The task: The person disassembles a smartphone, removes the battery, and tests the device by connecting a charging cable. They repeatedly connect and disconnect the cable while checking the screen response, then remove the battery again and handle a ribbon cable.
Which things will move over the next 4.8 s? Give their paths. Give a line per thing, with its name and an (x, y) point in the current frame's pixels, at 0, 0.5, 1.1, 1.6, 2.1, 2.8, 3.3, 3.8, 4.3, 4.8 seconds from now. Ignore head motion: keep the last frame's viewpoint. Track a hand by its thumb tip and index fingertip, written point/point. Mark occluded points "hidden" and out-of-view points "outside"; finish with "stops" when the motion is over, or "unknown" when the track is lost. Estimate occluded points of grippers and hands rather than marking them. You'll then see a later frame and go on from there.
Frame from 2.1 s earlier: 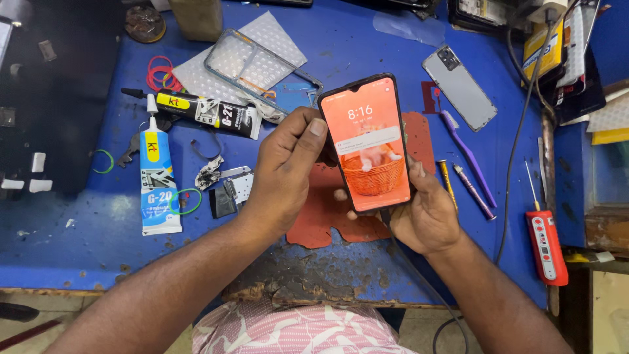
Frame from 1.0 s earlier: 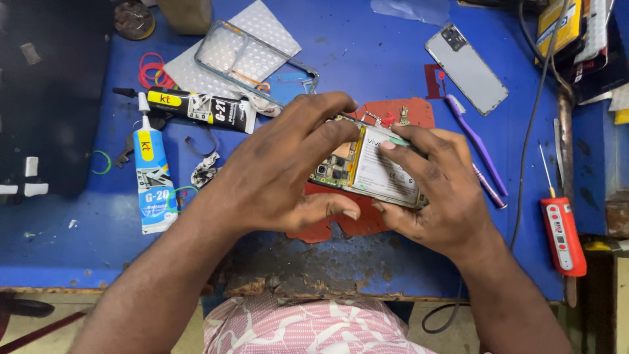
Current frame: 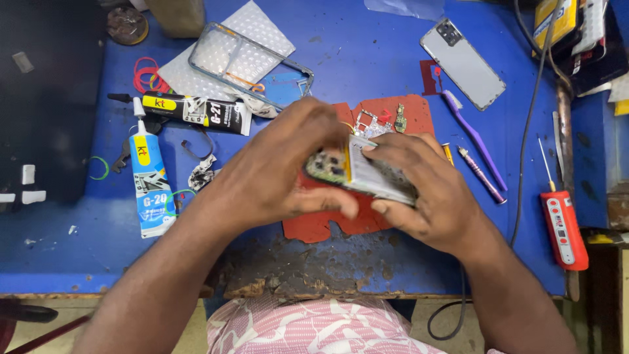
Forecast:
smartphone with back cover removed: (362, 171) (366, 146) (324, 98) (325, 101) (223, 48) (317, 130) (341, 180) (351, 182) (354, 188) (345, 182)
black charging cable: (462, 300) (423, 268) (429, 262) (430, 264) (452, 317) (452, 320) (431, 280) (437, 280) (428, 274) (425, 274)
left hand: (351, 222)/(347, 131) (359, 167)/(361, 148) (337, 138)/(333, 110) (345, 149)/(341, 120) (272, 90)/(261, 64) (333, 142)/(321, 105) (322, 156)/(369, 170) (335, 169)/(372, 175) (348, 184)/(377, 175) (324, 160)/(369, 174)
right hand: (380, 205)/(378, 151) (417, 161)/(362, 149) (369, 175)/(364, 167) (366, 180)/(360, 167) (373, 179)/(373, 178) (405, 154)/(400, 153) (382, 172)/(381, 160) (390, 172)/(385, 157) (392, 168)/(391, 165) (398, 170)/(396, 163)

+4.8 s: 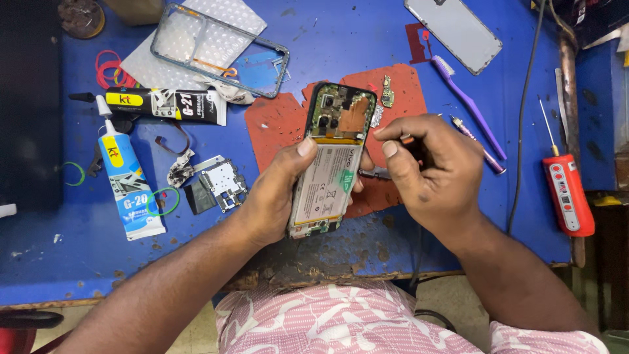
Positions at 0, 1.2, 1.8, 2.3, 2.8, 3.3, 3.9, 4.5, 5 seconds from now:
smartphone with back cover removed: (331, 162) (310, 138) (235, 94) (238, 97) (243, 104) (327, 78) (356, 67) (334, 98) (347, 106)
black charging cable: (420, 256) (411, 257) (385, 246) (386, 245) (386, 244) (393, 244) (420, 243) (399, 240) (399, 240)
left hand: (304, 140)/(358, 151) (265, 110)/(332, 115) (240, 91)/(260, 64) (251, 98)/(269, 66) (260, 107)/(279, 84) (306, 122)/(279, 51) (273, 37)/(301, 27) (323, 111)/(329, 99) (335, 125)/(341, 110)
right hand: (388, 145)/(385, 138) (368, 157)/(357, 111) (340, 171)/(338, 171) (339, 168)/(337, 167) (339, 170)/(343, 149) (370, 143)/(353, 95) (397, 115)/(374, 85) (370, 126)/(357, 109) (388, 117)/(376, 111)

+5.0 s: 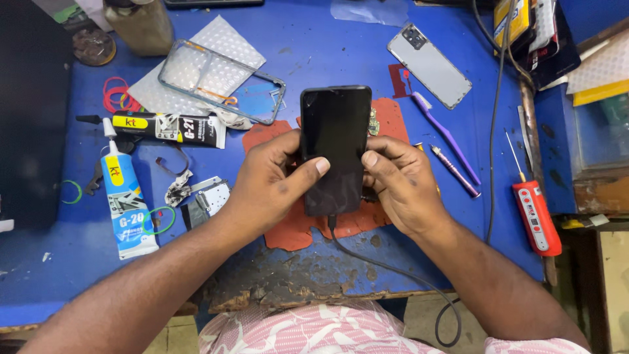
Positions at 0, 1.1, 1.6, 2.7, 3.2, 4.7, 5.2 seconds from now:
left hand: (324, 165)/(330, 153) (304, 146)/(306, 159) (303, 146)/(307, 157) (307, 148)/(312, 153) (308, 148)/(311, 156) (311, 150)/(308, 162) (309, 150)/(308, 161)
right hand: (370, 158)/(359, 153) (368, 158)/(363, 158) (368, 157)/(362, 159) (371, 158)/(368, 158) stops

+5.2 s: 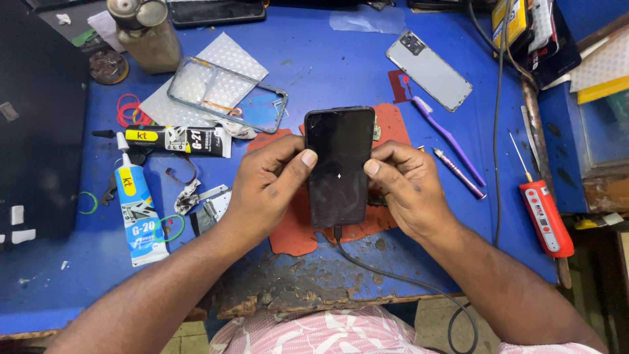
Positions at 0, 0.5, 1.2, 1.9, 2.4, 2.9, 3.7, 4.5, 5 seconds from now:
smartphone with back cover removed: (339, 166) (340, 165) (336, 158) (346, 177) (347, 177) (348, 179) (353, 188) (347, 184) (346, 184)
left hand: (310, 157)/(309, 168) (310, 155)/(315, 160) (336, 191)/(312, 119) (337, 195)/(332, 152) (338, 196)/(334, 154) (337, 197)/(336, 156) (343, 205)/(342, 162) (338, 197)/(338, 157) (337, 198)/(338, 157)
right hand: (372, 165)/(369, 168) (375, 163)/(371, 164) (369, 167)/(366, 158) (375, 158)/(374, 177) (380, 155)/(373, 170) (381, 156)/(371, 167) (401, 143)/(388, 178) (379, 156)/(386, 136) (382, 156)/(387, 139)

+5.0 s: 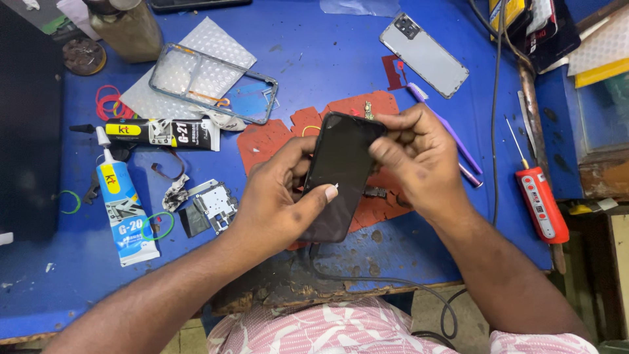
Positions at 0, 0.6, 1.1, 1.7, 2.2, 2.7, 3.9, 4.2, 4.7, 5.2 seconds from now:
smartphone with back cover removed: (340, 176) (340, 176) (339, 176) (339, 176) (338, 172) (308, 140) (315, 135) stops
left hand: (331, 191)/(331, 148) (330, 193)/(332, 152) (329, 191)/(330, 151) (330, 192)/(331, 151) (329, 186)/(329, 145) (306, 154)/(291, 117) (310, 164)/(293, 109) stops
right hand: (377, 146)/(383, 127) (376, 151)/(388, 130) (370, 157)/(384, 128) (371, 155)/(385, 128) (409, 120)/(394, 129) (381, 142)/(373, 157) (344, 186)/(332, 178) stops

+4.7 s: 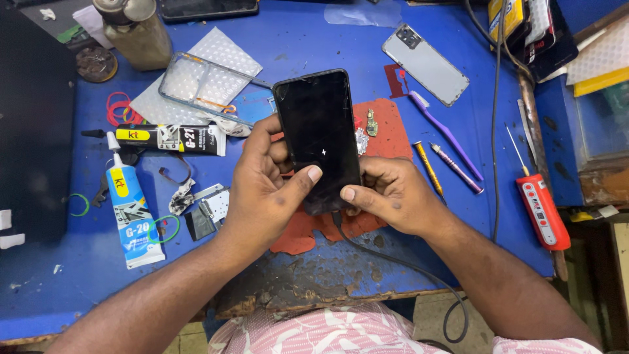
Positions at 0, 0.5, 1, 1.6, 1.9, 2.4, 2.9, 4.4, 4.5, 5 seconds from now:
smartphone with back cover removed: (319, 142) (319, 143) (319, 143) (318, 142) (318, 141) (317, 137) (284, 142) (327, 180) (337, 174) (326, 173)
left hand: (316, 170)/(300, 117) (316, 171)/(299, 117) (315, 170)/(301, 117) (315, 170)/(297, 118) (314, 168)/(297, 118) (313, 167)/(296, 116) (321, 176)/(312, 129) (314, 172)/(343, 177) (328, 184)/(337, 185) (309, 170)/(334, 166)
right hand: (348, 192)/(336, 184) (348, 193)/(336, 183) (348, 192)/(334, 181) (346, 193)/(335, 178) (346, 195)/(334, 178) (347, 191)/(337, 177) (315, 216)/(323, 182) (365, 165)/(358, 157) (368, 164)/(365, 162) (335, 189)/(346, 188)

